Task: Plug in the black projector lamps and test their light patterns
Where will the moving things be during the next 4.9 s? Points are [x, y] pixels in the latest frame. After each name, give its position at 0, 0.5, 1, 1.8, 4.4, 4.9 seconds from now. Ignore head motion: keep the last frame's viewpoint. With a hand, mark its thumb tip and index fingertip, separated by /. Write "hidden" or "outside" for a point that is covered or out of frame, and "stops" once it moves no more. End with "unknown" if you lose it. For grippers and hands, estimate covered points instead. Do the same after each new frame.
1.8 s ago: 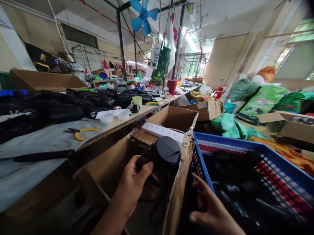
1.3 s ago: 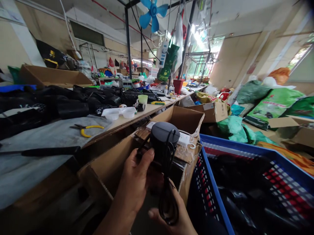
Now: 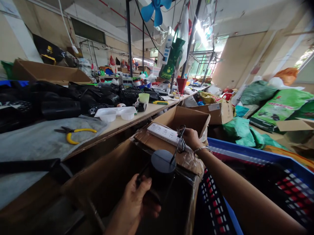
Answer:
black projector lamp with cord: [161, 171] [162, 155] [164, 154] [163, 152] [159, 155] [148, 172]
left hand: [151, 175]/[146, 181] [152, 170]/[151, 168] [149, 168]/[145, 168] [148, 166]/[143, 166] [149, 168]/[143, 168] [140, 180]/[134, 182]

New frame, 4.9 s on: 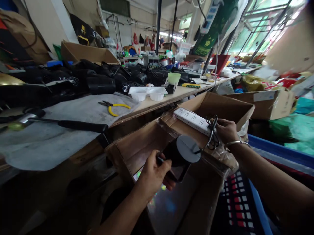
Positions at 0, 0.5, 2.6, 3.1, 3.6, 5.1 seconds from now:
black projector lamp with cord: [181, 153] [185, 155] hidden hidden hidden outside
left hand: [173, 158]/[165, 158] [177, 166]/[168, 164] [132, 193]/[145, 175] unknown

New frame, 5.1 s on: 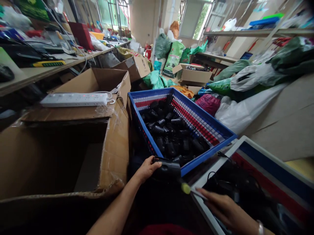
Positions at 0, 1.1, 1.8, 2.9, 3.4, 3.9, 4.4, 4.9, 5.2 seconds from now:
black projector lamp with cord: [167, 170] [164, 170] [171, 177] [165, 169] [165, 169] [166, 171] [173, 179] [172, 183] [173, 183]
mallet with yellow tip and black grip: hidden [212, 178] [199, 183] [211, 178] [207, 180] [204, 182] [200, 185] [196, 188] [197, 188]
left hand: [161, 163]/[160, 162] [156, 159]/[160, 169] [155, 157]/[162, 159] [162, 157]/[158, 162] [162, 157]/[158, 164] [162, 157]/[158, 165] [163, 179]/[160, 164] [159, 193]/[161, 163] [158, 196]/[160, 164]

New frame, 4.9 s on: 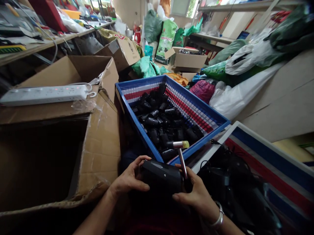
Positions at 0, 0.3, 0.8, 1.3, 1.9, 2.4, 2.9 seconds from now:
black projector lamp with cord: [162, 178] [163, 178] [167, 174] [174, 175] [169, 177] [163, 180] [163, 175]
mallet with yellow tip and black grip: [187, 181] [187, 181] [189, 179] [190, 173] [187, 178] [188, 181] [181, 175]
left hand: [148, 191]/[150, 159] [146, 194]/[149, 160] [157, 189]/[154, 155] [157, 187]/[165, 174] [153, 182]/[152, 164] [147, 181]/[149, 158] [156, 150]/[155, 157]
right hand: [174, 197]/[175, 167] [174, 197]/[175, 166] [183, 185]/[177, 166] [183, 193]/[180, 162] [179, 198]/[176, 169] [171, 201]/[178, 172] [175, 176]/[174, 172]

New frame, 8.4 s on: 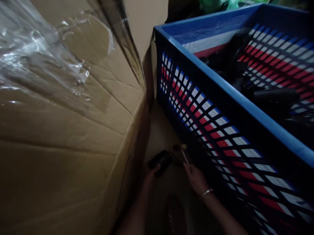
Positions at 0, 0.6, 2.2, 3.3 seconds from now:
black projector lamp with cord: [161, 163] outside [160, 164] [160, 164]
mallet with yellow tip and black grip: hidden outside [181, 170] hidden
left hand: [157, 163]/[155, 161] outside/[171, 197] [164, 174]/[155, 161] [164, 176]/[156, 162]

